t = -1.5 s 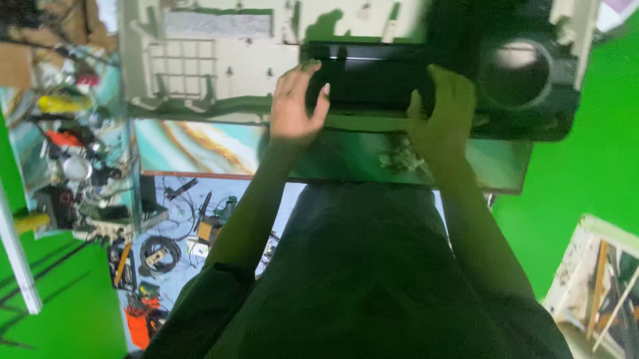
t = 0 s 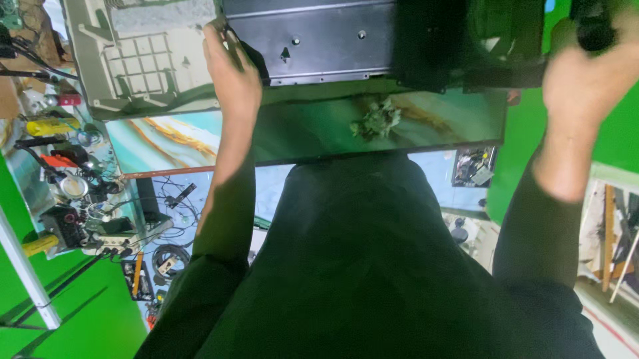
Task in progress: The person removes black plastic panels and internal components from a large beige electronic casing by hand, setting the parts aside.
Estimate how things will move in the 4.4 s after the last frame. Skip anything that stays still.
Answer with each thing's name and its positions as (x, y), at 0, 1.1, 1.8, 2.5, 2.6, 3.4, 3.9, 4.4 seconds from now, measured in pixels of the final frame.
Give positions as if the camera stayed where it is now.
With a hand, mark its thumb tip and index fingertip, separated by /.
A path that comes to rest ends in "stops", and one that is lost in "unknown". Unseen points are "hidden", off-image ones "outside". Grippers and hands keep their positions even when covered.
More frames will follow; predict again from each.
black plastic speaker panel with round hole: (424, 30) (222, 121) (131, 49) (181, 21) (183, 22) (192, 13) outside outside
left hand: (230, 37)/(225, 24) (103, 170)/(97, 163) (32, 71)/(27, 64) (96, 45)/(91, 32) (99, 39)/(90, 34) (135, 5)/(143, 1) (154, 11)/(152, 16) (134, 5)/(141, 1)
right hand: (568, 48)/(588, 18) (346, 88)/(348, 57) (266, 59)/(260, 21) (284, 27)/outside (285, 29)/outside (294, 50)/(305, 11) (258, 34)/outside (139, 7)/outside

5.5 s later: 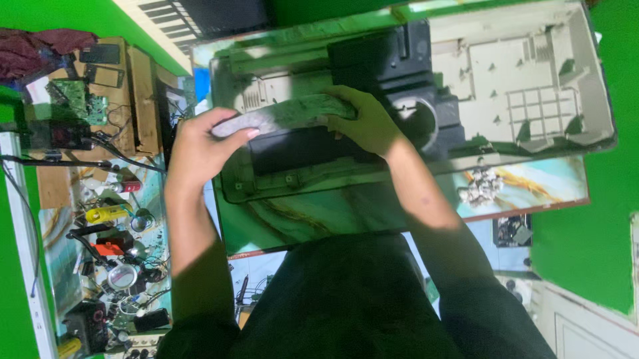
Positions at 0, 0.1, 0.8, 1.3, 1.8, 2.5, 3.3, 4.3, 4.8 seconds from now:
black plastic speaker panel with round hole: (374, 85) (374, 85) (374, 85) (374, 85) (374, 85) (377, 117) (369, 119) (378, 111) (369, 109)
grey felt padding strip: (285, 114) (287, 125) (403, 151) (545, 129) (575, 103) (539, 94) (508, 105) (480, 116) hidden
left hand: (254, 133)/(241, 117) (252, 147)/(236, 128) (345, 163)/(340, 147) (485, 141)/(477, 122) (519, 110)/(510, 96) (487, 113)/(459, 102) (481, 105)/(473, 87) (500, 124)/(489, 102) (466, 110)/(452, 100)
right hand: (323, 122)/(323, 95) (332, 130)/(328, 106) (483, 146)/(487, 125) (628, 124)/(630, 99) outside/(632, 81) (601, 87)/(597, 73) (561, 99)/(557, 89) (519, 116)/(526, 111) (478, 104)/(482, 84)

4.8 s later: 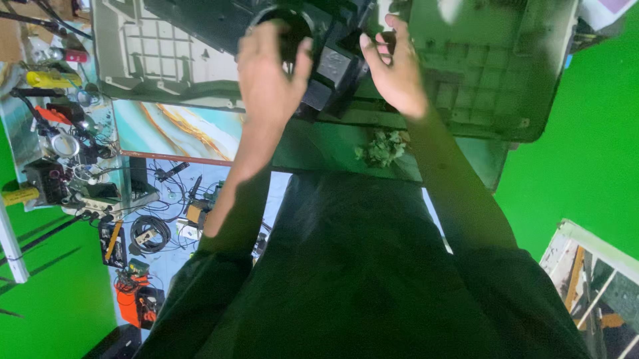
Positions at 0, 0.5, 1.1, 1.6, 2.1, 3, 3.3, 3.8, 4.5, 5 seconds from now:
black plastic speaker panel with round hole: (232, 18) (239, 9) (225, 14) outside outside (146, 2) (208, 55) stops
grey felt padding strip: hidden hidden (393, 70) (393, 70) (393, 70) (393, 70) (393, 70) (393, 70) (400, 65) (398, 38)
left hand: (306, 46)/(283, 27) (250, 64)/(243, 23) (187, 94)/(191, 43) (107, 42)/(121, 10) (97, 24)/(115, 2) (108, 24)/outside (164, 66)/(153, 25) (330, 95)/(327, 65) (356, 62)/(348, 51) (330, 33)/(321, 26)
right hand: (367, 45)/(392, 20) (362, 15)/(373, 4) (352, 37)/(359, 16) (276, 86)/(295, 71) (249, 87)/(271, 76) (250, 93)/(269, 72) (302, 109)/(316, 81) (452, 110)/(471, 78) (451, 74)/(466, 73) (466, 48)/(475, 40)

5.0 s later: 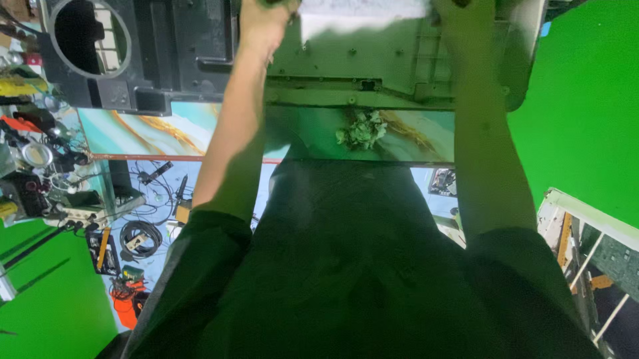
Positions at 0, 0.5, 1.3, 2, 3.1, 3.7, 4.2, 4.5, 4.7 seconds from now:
grey felt padding strip: (364, 6) (350, 41) (352, 37) (345, 41) (353, 39) (353, 31) (354, 32) (354, 29) (345, 33)
left hand: (292, 6)/outside (291, 39)/(284, 32) (312, 28)/(302, 26) (311, 42)/(301, 32) (302, 90)/(302, 83) (308, 56)/(299, 26) (306, 55)/(293, 25) (314, 51)/(303, 25) (322, 71)/(321, 45)
right hand: (437, 12)/(446, 3) (411, 45)/(416, 31) (402, 51)/(400, 32) (388, 55)/(377, 34) (414, 62)/(416, 67) (400, 54)/(407, 25) (404, 58)/(406, 31) (406, 50)/(412, 25) (432, 58)/(436, 39)

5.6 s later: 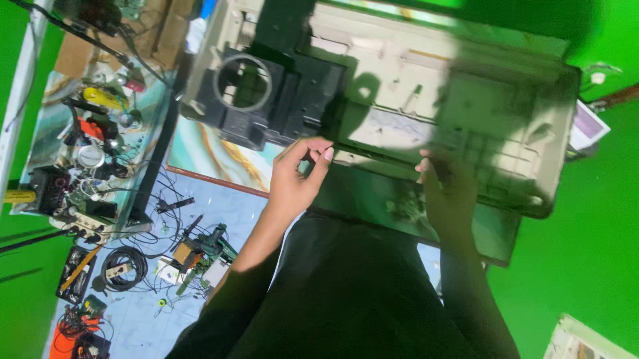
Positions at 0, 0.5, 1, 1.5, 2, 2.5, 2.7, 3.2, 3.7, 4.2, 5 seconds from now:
black plastic speaker panel with round hole: (278, 52) (278, 52) (275, 48) (278, 53) (296, 67) (339, 87) (369, 93) (442, 121) (451, 109) (466, 125) (481, 113)
left hand: (329, 152)/(327, 144) (223, 108)/(222, 100) (230, 77)/(207, 40) (229, 83)/(217, 67) (223, 95)/(219, 79) (259, 121)/(263, 98) (291, 109)/(293, 89) (405, 122)/(409, 127) (435, 141)/(433, 133) (446, 143)/(450, 139) (433, 130)/(435, 126)
right hand: (423, 162)/(424, 153) (327, 128)/(329, 118) (312, 107)/(341, 87) (312, 99)/(347, 87) (364, 105)/(379, 104) (416, 138)/(414, 127) (447, 149)/(443, 137) (606, 147)/(584, 131) (590, 175)/(564, 163) (636, 159)/(625, 140) (628, 158)/(622, 133)

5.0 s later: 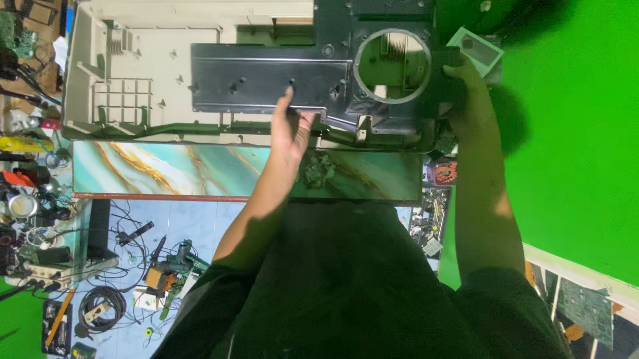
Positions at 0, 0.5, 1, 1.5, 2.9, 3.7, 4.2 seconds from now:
black plastic speaker panel with round hole: (334, 62) (336, 75) (333, 89) (333, 90) (330, 88) (336, 90) (339, 88)
left hand: (288, 90)/(296, 85) (288, 96)/(295, 96) (285, 115)/(291, 116) (272, 118)/(281, 115) (313, 134)/(311, 78) (321, 120)/(315, 84) (362, 107)/(364, 70)
right hand: (451, 70)/(446, 48) (435, 87)/(433, 64) (429, 99)/(427, 73) (430, 97)/(431, 68) (423, 88)/(414, 83) (410, 95)/(432, 75) (402, 105)/(409, 65)

